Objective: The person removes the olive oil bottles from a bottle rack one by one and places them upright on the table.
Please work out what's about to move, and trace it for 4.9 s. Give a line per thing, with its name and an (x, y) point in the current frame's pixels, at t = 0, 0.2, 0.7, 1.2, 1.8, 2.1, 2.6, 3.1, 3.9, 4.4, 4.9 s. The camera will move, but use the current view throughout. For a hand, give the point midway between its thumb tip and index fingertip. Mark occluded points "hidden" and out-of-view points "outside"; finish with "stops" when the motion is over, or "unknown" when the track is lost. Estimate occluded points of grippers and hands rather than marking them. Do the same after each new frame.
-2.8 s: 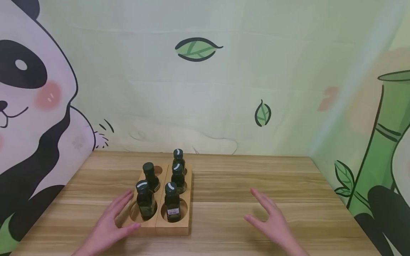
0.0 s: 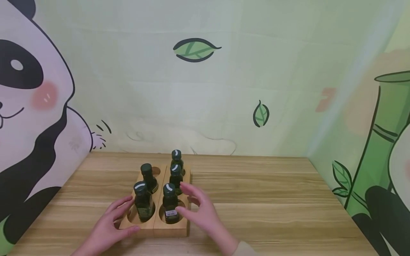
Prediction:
dark green olive oil bottle: (170, 204) (170, 204) (170, 204) (171, 204) (171, 203) (174, 196) (185, 189) (204, 185) (216, 178) (216, 173) (216, 171)
right hand: (178, 189) (175, 188) (169, 188) (168, 185) (169, 183) (173, 178) (185, 171) (204, 168) (214, 161) (213, 157) (214, 155)

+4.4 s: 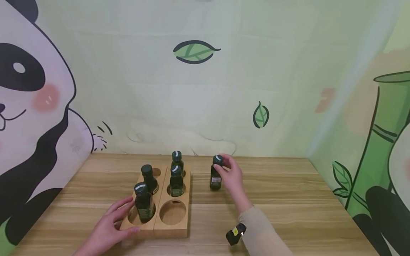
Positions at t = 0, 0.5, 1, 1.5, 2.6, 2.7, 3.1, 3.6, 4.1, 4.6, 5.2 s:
right hand: (214, 158) (214, 156) (215, 155) (219, 159) (223, 169) (222, 169) (214, 171) (202, 176) (189, 173) (181, 170) (177, 167)

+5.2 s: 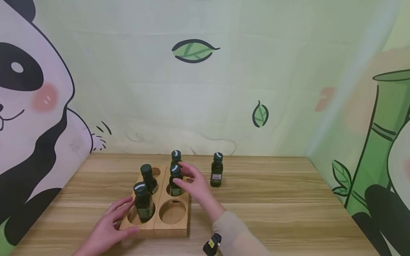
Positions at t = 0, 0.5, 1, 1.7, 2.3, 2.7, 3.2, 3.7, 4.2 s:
dark green olive oil bottle: (176, 181) (176, 181) (176, 182) (178, 178) (184, 176) (193, 177) (209, 180) (224, 181) (232, 181)
right hand: (176, 167) (175, 167) (174, 167) (178, 162) (184, 160) (193, 160) (208, 163) (222, 165) (229, 164)

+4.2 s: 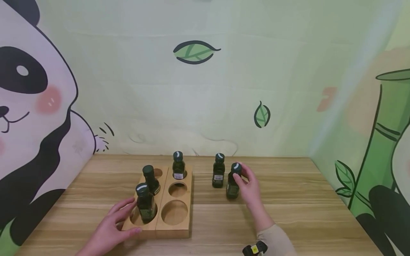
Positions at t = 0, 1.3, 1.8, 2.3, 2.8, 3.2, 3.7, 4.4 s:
dark green olive oil bottle: (234, 181) (237, 173) stops
right hand: (231, 165) (234, 157) (234, 156) (234, 156) (236, 157) (240, 162) (243, 168) (231, 173)

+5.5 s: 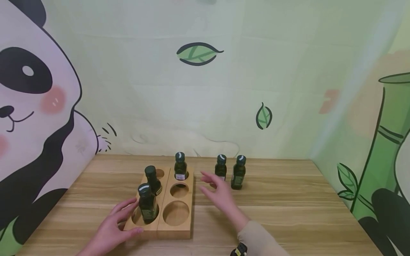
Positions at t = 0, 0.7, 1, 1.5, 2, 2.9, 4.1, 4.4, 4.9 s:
dark green olive oil bottle: (180, 167) (180, 167) (180, 167) (180, 167) (180, 167) (180, 167) (183, 164) (187, 164) (196, 171)
right hand: (199, 175) (189, 164) (187, 162) (184, 158) (181, 155) (179, 153) (183, 147) (188, 148) (195, 154)

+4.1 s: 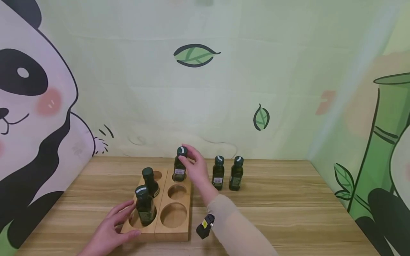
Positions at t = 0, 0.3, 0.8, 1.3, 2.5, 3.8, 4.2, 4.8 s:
dark green olive oil bottle: (181, 165) (184, 165) (194, 172) (204, 179) (248, 184) (256, 176) stops
right hand: (181, 148) (185, 149) (193, 155) (203, 160) (245, 166) (253, 158) stops

